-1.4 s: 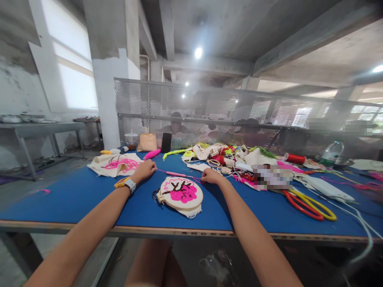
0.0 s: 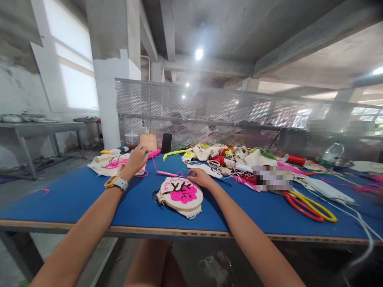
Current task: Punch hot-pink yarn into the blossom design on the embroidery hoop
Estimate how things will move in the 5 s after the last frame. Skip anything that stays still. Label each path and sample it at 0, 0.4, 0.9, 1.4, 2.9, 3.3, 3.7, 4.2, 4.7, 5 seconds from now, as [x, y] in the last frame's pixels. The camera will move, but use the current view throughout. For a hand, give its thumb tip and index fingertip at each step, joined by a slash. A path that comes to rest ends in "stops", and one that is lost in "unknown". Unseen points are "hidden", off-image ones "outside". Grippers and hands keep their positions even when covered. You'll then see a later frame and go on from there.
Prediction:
pink punch needle: [166, 174] [168, 172] [176, 177] [187, 168] [181, 175] [181, 175] [181, 175] [196, 171] [191, 170] [193, 167]
hot-pink yarn strand: [153, 163] [156, 159] [157, 163] [159, 162] [153, 166] [153, 172] [164, 172] [155, 172] stops
left hand: [151, 154]/[149, 150] [154, 147]/[152, 143] [148, 147]/[146, 143] [136, 151]/[134, 148] [123, 153]/[119, 152] [132, 154]/[128, 151] [166, 163]/[166, 159] [201, 174]/[201, 172] [198, 158]/[197, 156] [196, 152]/[196, 151]
right hand: [187, 177]/[187, 175] [175, 175]/[176, 174] [183, 171]/[183, 170] [195, 164]/[195, 165] [202, 173]/[201, 175] [203, 171]/[202, 172] [200, 168]/[200, 169] [198, 165]/[197, 165] [197, 162]/[196, 161] [187, 167]/[186, 166]

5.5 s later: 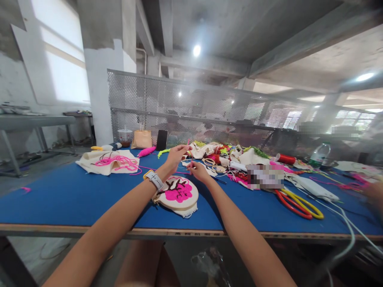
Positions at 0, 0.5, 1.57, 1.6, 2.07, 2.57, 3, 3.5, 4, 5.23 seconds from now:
left hand: [190, 147]/[191, 147] [197, 157]/[196, 156] unknown

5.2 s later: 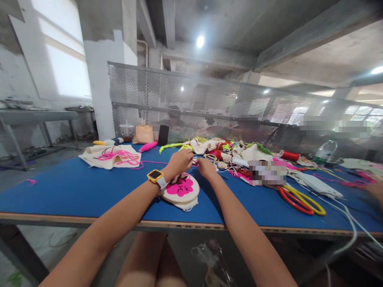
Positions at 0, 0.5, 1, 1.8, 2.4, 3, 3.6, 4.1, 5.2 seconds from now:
left hand: [195, 161]/[194, 158] [191, 161]/[190, 157] [191, 159]/[189, 157] [194, 153]/[192, 151] unknown

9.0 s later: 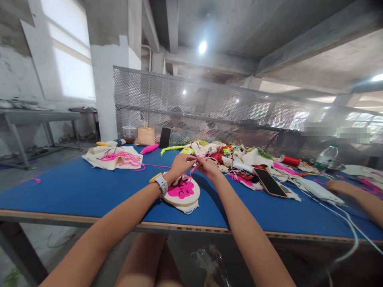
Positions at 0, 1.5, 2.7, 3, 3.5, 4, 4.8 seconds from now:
right hand: [194, 156]/[192, 158] [192, 159]/[191, 159] [192, 157]/[191, 158] [192, 157]/[191, 158] [191, 159]/[189, 161] [187, 164]/[186, 165] [187, 164]/[188, 163]

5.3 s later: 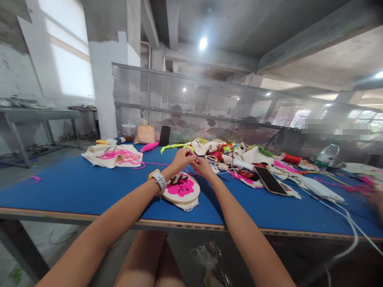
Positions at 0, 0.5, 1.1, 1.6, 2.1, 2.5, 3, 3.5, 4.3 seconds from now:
hot-pink yarn strand: [154, 163] [154, 163] [154, 164] [154, 165] [154, 165] [186, 165] [177, 169] [184, 167] [166, 165]
left hand: [198, 154]/[198, 153] [197, 156]/[195, 154] [195, 156]/[193, 152] [196, 158]/[195, 155] [195, 156]/[194, 153] [187, 147]/[186, 147] unknown

